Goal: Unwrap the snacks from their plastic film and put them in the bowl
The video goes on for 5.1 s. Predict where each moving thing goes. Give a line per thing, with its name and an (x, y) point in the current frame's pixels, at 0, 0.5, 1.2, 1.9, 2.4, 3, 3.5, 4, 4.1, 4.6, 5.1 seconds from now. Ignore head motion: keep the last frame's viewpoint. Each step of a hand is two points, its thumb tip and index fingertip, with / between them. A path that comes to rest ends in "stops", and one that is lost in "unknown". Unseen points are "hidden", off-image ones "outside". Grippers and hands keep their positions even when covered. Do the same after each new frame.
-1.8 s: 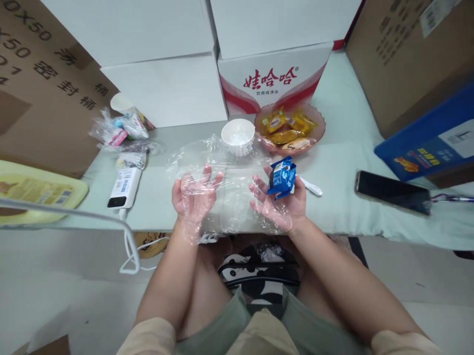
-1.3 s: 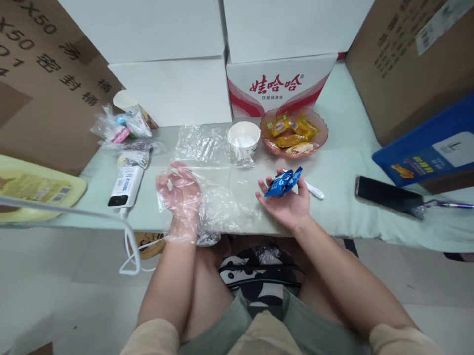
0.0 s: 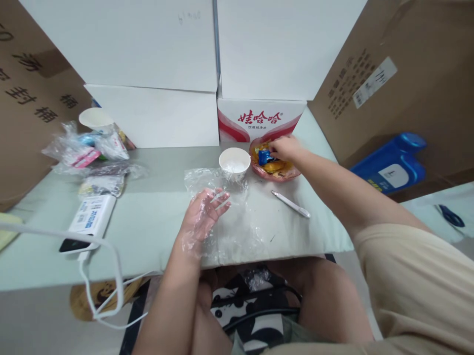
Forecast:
clear plastic film: (226, 215) (220, 217) (248, 222) (264, 239) (253, 228) (249, 229) (252, 217) (253, 224) (256, 229) (251, 221) (248, 231)
left hand: (211, 189)/(208, 200) (188, 206)/(194, 223) (212, 208)/(202, 195) (212, 210)/(211, 216) (219, 204)/(213, 191) (218, 194)/(231, 198) (243, 213)/(240, 199) (248, 213)/(243, 205) (249, 216)/(246, 207) (243, 208)/(239, 202) (240, 213)/(234, 205)
right hand: (272, 152)/(271, 152) (254, 218)/(253, 200) (293, 201)/(290, 189) (311, 218)/(309, 215) (295, 212)/(293, 199) (257, 225)/(260, 224) (265, 208)/(261, 204) (268, 211)/(264, 203) (269, 206)/(266, 200) (268, 221)/(264, 211) (270, 225)/(269, 196)

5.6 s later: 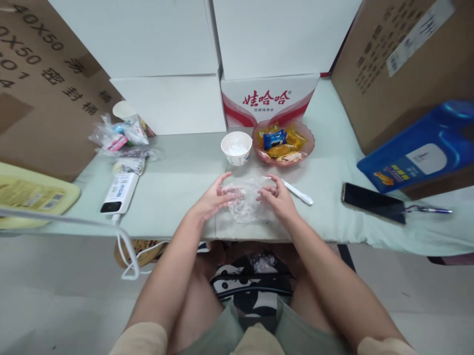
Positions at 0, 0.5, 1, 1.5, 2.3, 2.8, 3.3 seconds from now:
clear plastic film: (248, 199) (247, 198) (246, 200) (245, 192) (249, 189) (230, 181) hidden
left hand: (234, 193)/(231, 174) (239, 190)/(238, 189) (230, 191)/(231, 191) (234, 191)/(226, 173) (252, 195)/(252, 191) (231, 177)/(226, 180) (246, 158)/(248, 157)
right hand: (260, 191)/(265, 181) (255, 196)/(254, 193) (274, 190)/(265, 191) unknown

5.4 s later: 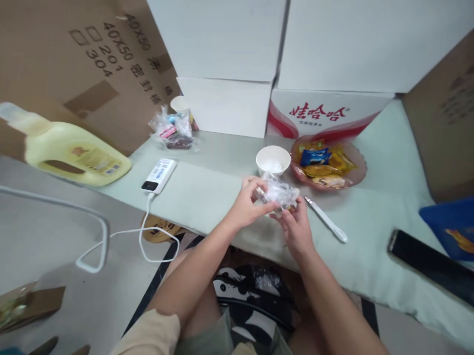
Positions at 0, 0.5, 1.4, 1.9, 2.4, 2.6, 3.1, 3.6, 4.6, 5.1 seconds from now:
dark snack packet with yellow end: (277, 195) (268, 190) (271, 191) (260, 184) (247, 177) (264, 190) (271, 200) (275, 210) (267, 211) (269, 214)
clear plastic film: (276, 192) (268, 190) (270, 191) (259, 184) (248, 177) (265, 190) (269, 200) (271, 209) (261, 212) (252, 217)
white utility knife: (327, 220) (327, 220) (277, 201) (284, 203) (296, 208) (310, 209) (322, 219) stops
left hand: (280, 204)/(266, 191) (267, 195)/(260, 180) (276, 209)/(272, 188) (263, 195)/(256, 176) (248, 180)/(243, 170) (270, 203)/(262, 181) (263, 194)/(256, 202) (257, 199)/(253, 194) (254, 215)/(258, 204) (267, 215)/(263, 206)
right hand: (282, 208)/(286, 197) (298, 202)/(300, 194) (274, 204)/(278, 204) (282, 205)/(277, 206) (294, 212)/(292, 209) (307, 213)/(308, 202) (298, 209)/(294, 205) (300, 221)/(295, 209) (282, 226)/(271, 213) (274, 228)/(266, 204)

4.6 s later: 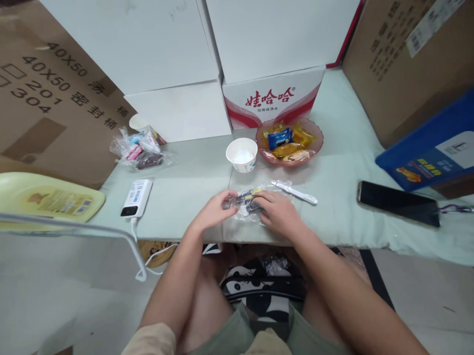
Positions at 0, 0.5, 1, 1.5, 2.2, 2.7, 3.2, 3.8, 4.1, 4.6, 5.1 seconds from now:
dark snack packet with yellow end: (248, 202) (251, 204) (267, 199) (290, 134) (268, 142) (270, 149) stops
clear plastic film: (246, 205) (241, 212) (243, 203) (241, 208) (243, 211) (241, 211) (251, 213) (258, 223) (258, 217) (247, 205) (243, 193)
left hand: (236, 209)/(238, 198) (246, 205)/(242, 198) (238, 188)/(237, 190) (229, 188)/(230, 191) (229, 187)/(229, 191) (216, 191)/(215, 176) (234, 197)/(238, 191) (244, 234)/(246, 229) (241, 229)/(241, 226) (230, 240)/(236, 219) (226, 198)/(229, 199)
right hand: (264, 211)/(251, 202) (258, 215)/(245, 195) (263, 205)/(257, 191) (289, 140)/(287, 133) (271, 145)/(272, 138) (257, 248)/(246, 220) (264, 251)/(252, 226) (268, 213)/(258, 207) (277, 204)/(270, 190) (266, 218)/(263, 224) (271, 218)/(272, 191)

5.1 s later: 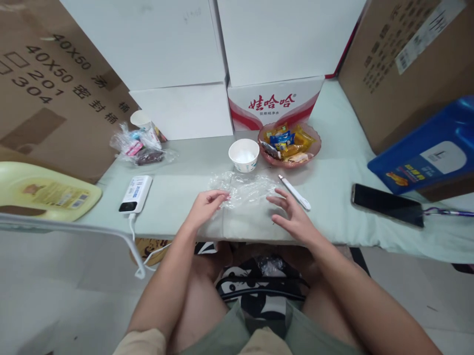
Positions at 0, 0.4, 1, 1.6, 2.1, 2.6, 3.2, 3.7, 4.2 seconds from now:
clear plastic film: (244, 190) (247, 192) (243, 188) (244, 188) (241, 201) (250, 216) (246, 214) (247, 204) (249, 205)
left hand: (228, 195)/(230, 197) (229, 215)/(234, 204) (211, 178)/(210, 181) (214, 179)/(210, 170) (220, 180)/(216, 170) (236, 192)/(227, 189) (236, 191)/(241, 189) (235, 194)/(236, 188) (237, 199)/(232, 182)
right hand: (272, 214)/(272, 189) (279, 187)/(281, 195) (274, 192)/(277, 186) (275, 190)/(272, 177) (264, 224)/(256, 206) (265, 217)/(267, 190) (253, 195)/(258, 194) (262, 193)/(257, 186) (272, 192)/(270, 177)

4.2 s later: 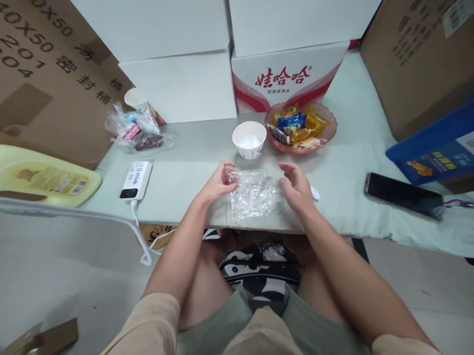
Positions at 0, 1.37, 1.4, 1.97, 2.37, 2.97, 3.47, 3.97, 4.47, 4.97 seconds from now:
clear plastic film: (253, 194) (258, 195) (258, 195) (263, 187) (232, 124) hidden hidden hidden hidden hidden
brown snack in plastic film: (147, 142) (147, 142) (147, 142) (147, 142) (147, 142) (147, 142) (147, 142) (159, 143) (208, 161) (240, 189)
left hand: (240, 188)/(235, 170) (242, 194)/(243, 178) (243, 194)/(244, 176) (268, 193)/(264, 174) (233, 134)/(233, 129) (255, 150)/(254, 148) (225, 123)/(230, 120) (160, 148)/(159, 145) (210, 168)/(216, 165) (226, 191)/(231, 184)
right hand: (279, 180)/(277, 164) (278, 188)/(270, 170) (274, 190)/(270, 170) (267, 189)/(264, 186) (280, 182)/(272, 179) (283, 179)/(277, 182) (265, 186)/(265, 189) (255, 188)/(257, 192) (256, 193)/(253, 186) (251, 199)/(251, 203)

